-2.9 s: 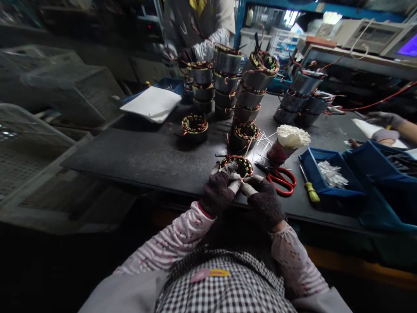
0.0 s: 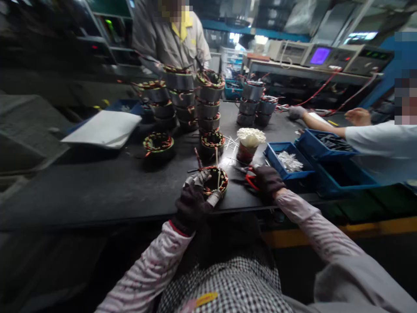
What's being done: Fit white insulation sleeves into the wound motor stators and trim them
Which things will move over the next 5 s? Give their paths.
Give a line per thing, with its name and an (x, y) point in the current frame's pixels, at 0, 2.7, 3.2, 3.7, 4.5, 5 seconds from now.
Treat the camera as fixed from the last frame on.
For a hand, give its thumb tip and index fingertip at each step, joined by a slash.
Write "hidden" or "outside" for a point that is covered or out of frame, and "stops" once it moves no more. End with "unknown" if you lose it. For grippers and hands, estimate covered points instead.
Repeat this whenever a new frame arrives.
wound motor stator: (214, 183) (213, 133) stops
wound motor stator: (159, 147) (159, 147) (183, 173) (203, 179) stops
left hand: (217, 191)/(211, 177) (194, 121)/(190, 116) (193, 171)/(187, 172) (193, 185)/(201, 186) (213, 188)/(206, 187) (208, 189)/(208, 184)
right hand: (247, 178)/(252, 175) (248, 177)/(242, 172) (222, 191)/(220, 175) (228, 166)/(225, 168) unknown

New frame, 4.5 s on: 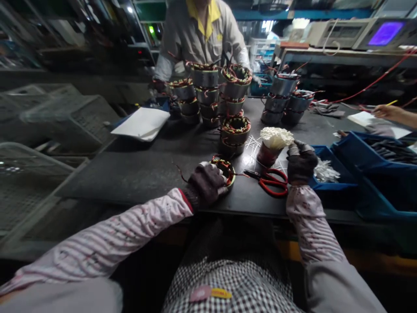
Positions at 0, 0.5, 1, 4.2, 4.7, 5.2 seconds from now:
wound motor stator: (221, 174) (219, 177) (220, 181) (222, 184) (226, 178) (229, 181)
white insulation sleeve: hidden (249, 223) (235, 204) hidden hidden hidden
left hand: (229, 187)/(223, 185) (224, 187)/(225, 182) (221, 187)/(222, 181) (220, 199)/(230, 201) (231, 188)/(230, 189) (226, 188)/(227, 181)

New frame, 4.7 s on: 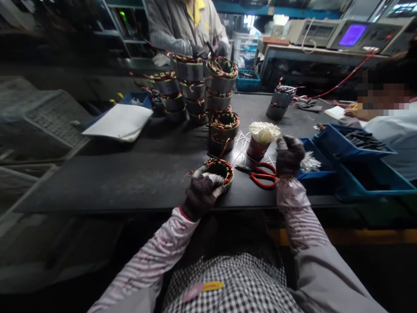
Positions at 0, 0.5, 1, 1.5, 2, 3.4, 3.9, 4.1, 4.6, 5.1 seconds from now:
white insulation sleeve: hidden hidden hidden hidden hidden hidden (260, 163) (252, 172) (230, 198) (225, 187)
left hand: (223, 184)/(222, 185) (218, 184)/(219, 177) (223, 185)/(224, 185) (222, 187)/(226, 185) (221, 187)/(227, 179) unknown

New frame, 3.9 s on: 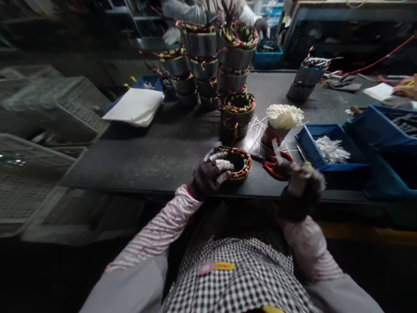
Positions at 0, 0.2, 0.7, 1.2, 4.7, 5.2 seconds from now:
wound motor stator: (236, 164) (235, 165) (235, 166) (234, 165) (225, 163) (234, 166)
white insulation sleeve: (277, 152) (268, 162) (242, 188) (237, 176) (261, 131) (261, 131)
left hand: (232, 172)/(235, 170) (231, 170)/(233, 160) (230, 167)/(234, 157) (229, 168)/(234, 160) (230, 173)/(230, 171) (229, 169)/(231, 161)

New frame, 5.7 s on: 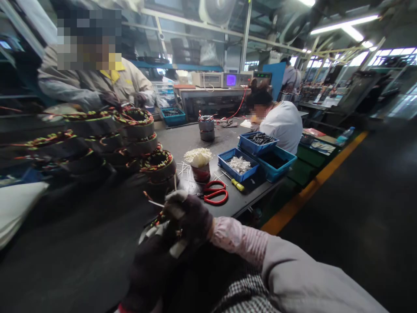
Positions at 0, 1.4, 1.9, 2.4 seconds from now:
red-handled scissors: (211, 193) (207, 207) (214, 219) (209, 199)
left hand: (181, 234)/(181, 227) (177, 242)/(156, 230) (178, 243)/(157, 229) (189, 239)/(183, 230)
right hand: (165, 205)/(163, 201) (206, 210)/(202, 198) (215, 228)/(208, 214) (206, 198)/(206, 192)

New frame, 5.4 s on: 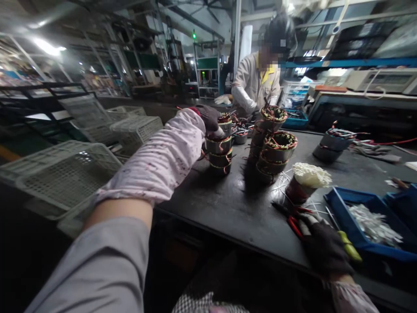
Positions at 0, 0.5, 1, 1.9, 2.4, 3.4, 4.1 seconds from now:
wound motor stator: hidden (225, 156) (252, 207) (257, 203) (255, 204) (255, 212) (253, 209)
red-handled scissors: (295, 220) (295, 219) (303, 220) stops
right hand: (300, 219)/(295, 214) (301, 219)/(296, 215) (296, 223)/(296, 213) (331, 179)/(334, 183) unknown

